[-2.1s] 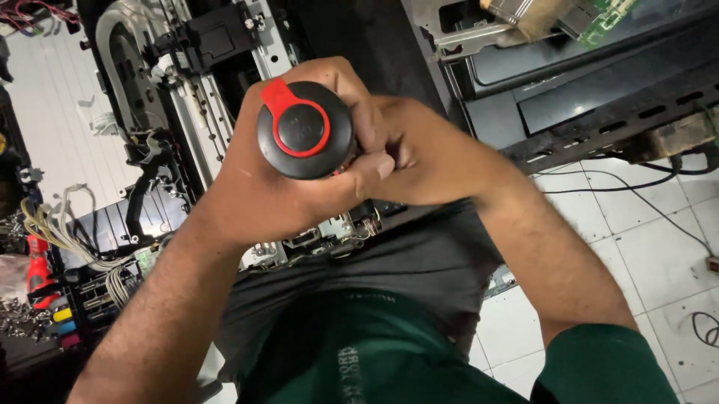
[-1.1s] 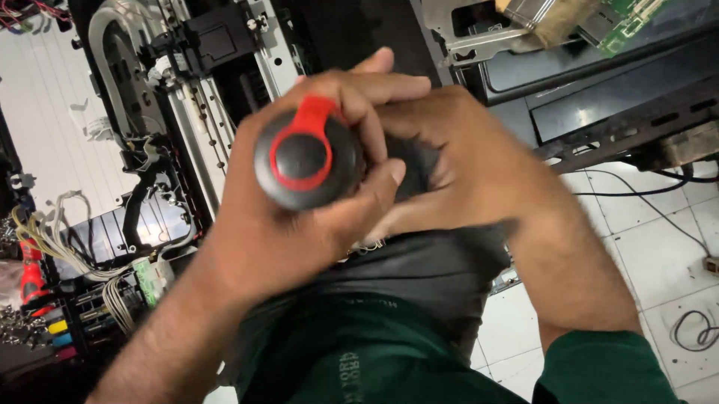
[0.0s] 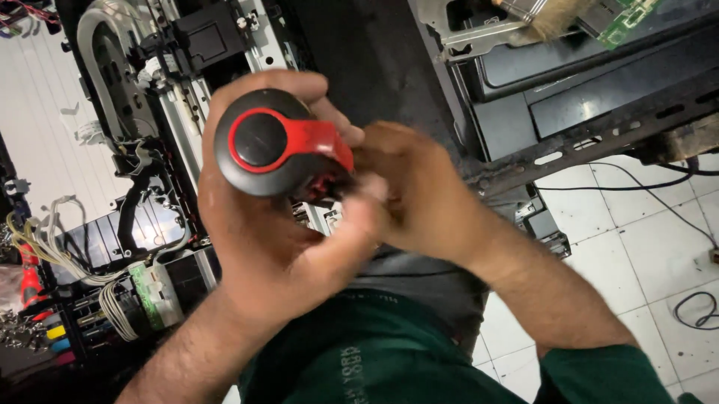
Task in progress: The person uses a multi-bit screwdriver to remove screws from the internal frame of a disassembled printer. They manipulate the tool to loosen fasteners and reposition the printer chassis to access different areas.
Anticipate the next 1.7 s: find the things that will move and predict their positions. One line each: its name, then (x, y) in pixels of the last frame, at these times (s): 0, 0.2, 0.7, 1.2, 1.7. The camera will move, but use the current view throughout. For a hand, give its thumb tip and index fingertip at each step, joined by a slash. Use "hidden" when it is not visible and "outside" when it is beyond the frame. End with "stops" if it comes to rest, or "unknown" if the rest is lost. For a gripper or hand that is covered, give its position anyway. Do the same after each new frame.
black and red multi-bit screwdriver: (286, 155) (321, 157) (306, 130) (304, 137) (434, 17)
left hand: (372, 174)/(325, 100) (379, 176)/(363, 145) (375, 197)/(348, 178) (368, 194)/(356, 156) (452, 173)/outside
right hand: (347, 193)/(361, 194) (356, 191)/(353, 181) (353, 179)/(374, 192) (354, 186)/(375, 192) (413, 174)/(421, 93)

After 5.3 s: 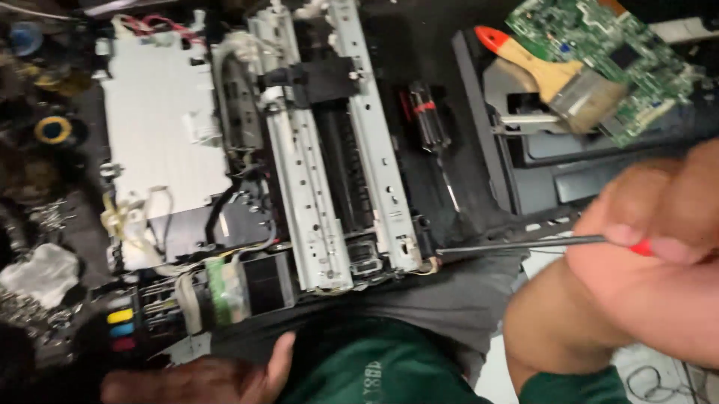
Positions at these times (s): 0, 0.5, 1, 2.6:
long red-handled screwdriver: (635, 244) (634, 191) (579, 172) (414, 172)
left hand: (279, 333)/(175, 387) (397, 319)/(405, 280) (409, 299)/(398, 229) (476, 216)/(487, 159)
right hand: outside/(702, 246) (704, 207)/(680, 125) (661, 197)/(709, 77) (567, 70)/(564, 57)

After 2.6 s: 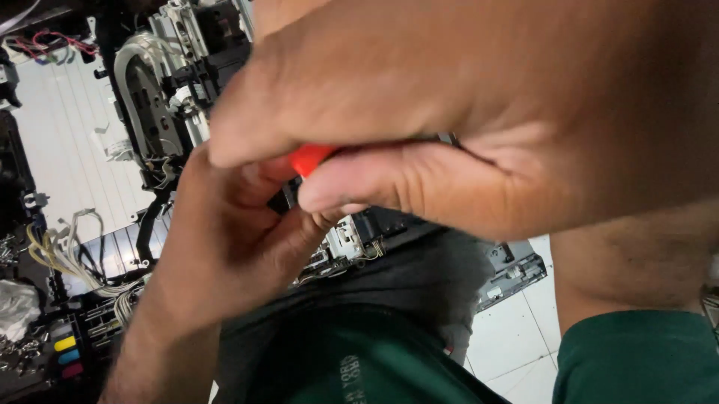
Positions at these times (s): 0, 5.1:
long red-handled screwdriver: (309, 163) outside
left hand: (351, 207)/(349, 142) outside
right hand: (498, 16)/(495, 1) (554, 126)/(533, 101)

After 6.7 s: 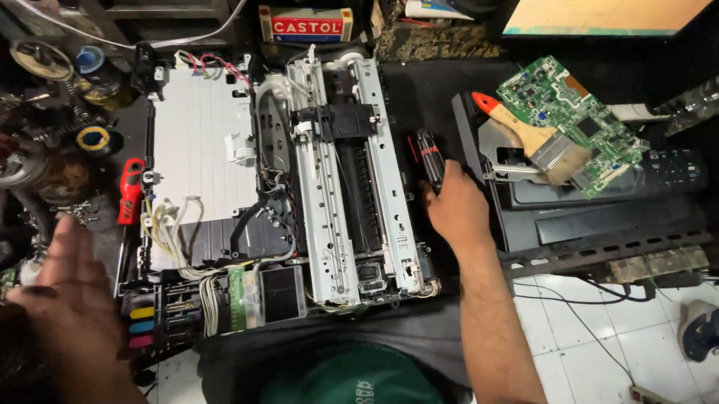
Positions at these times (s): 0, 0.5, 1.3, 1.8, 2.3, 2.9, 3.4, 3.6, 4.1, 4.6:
black and red multi-bit screwdriver: (431, 163) (520, 262) (493, 369) (457, 356) (444, 200) (473, 151) (143, 281) (41, 268) (107, 156) (123, 134)
disassembled printer chassis: (279, 189) (276, 198) (279, 188) (273, 184) (277, 184) (270, 183) (263, 184) stops
left hand: (12, 303)/(66, 225) (24, 334)/(127, 238) (45, 322)/(134, 242) (88, 235)/(121, 200) (122, 245)/(152, 205) (138, 251)/(153, 204) (59, 316)/(75, 244) (34, 292)/(73, 247) (124, 175)/(93, 156) (138, 162)/(102, 120)
right hand: (426, 185)/(443, 181) (493, 286)/(491, 260) (459, 370)/(452, 345) (431, 351)/(444, 337) (428, 226)/(454, 191) (444, 184)/(478, 139) (106, 349)/(142, 258) outside/(68, 250) (376, 337)/(401, 265) (392, 277)/(400, 258)

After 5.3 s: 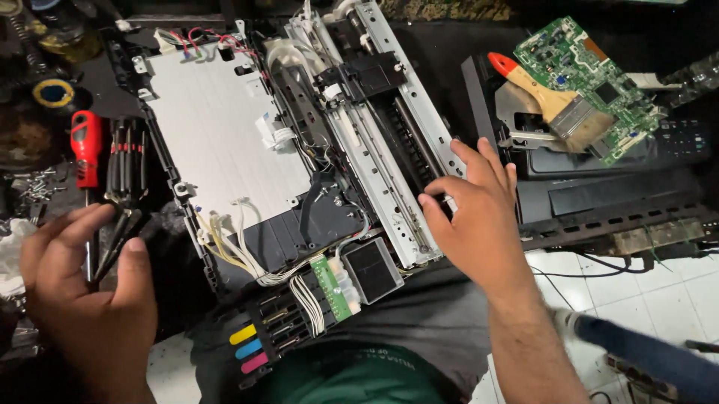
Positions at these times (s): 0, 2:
left hand: (127, 243)/(108, 209) (125, 243)/(128, 204)
right hand: (425, 200)/(425, 201) (471, 213)/(470, 214)

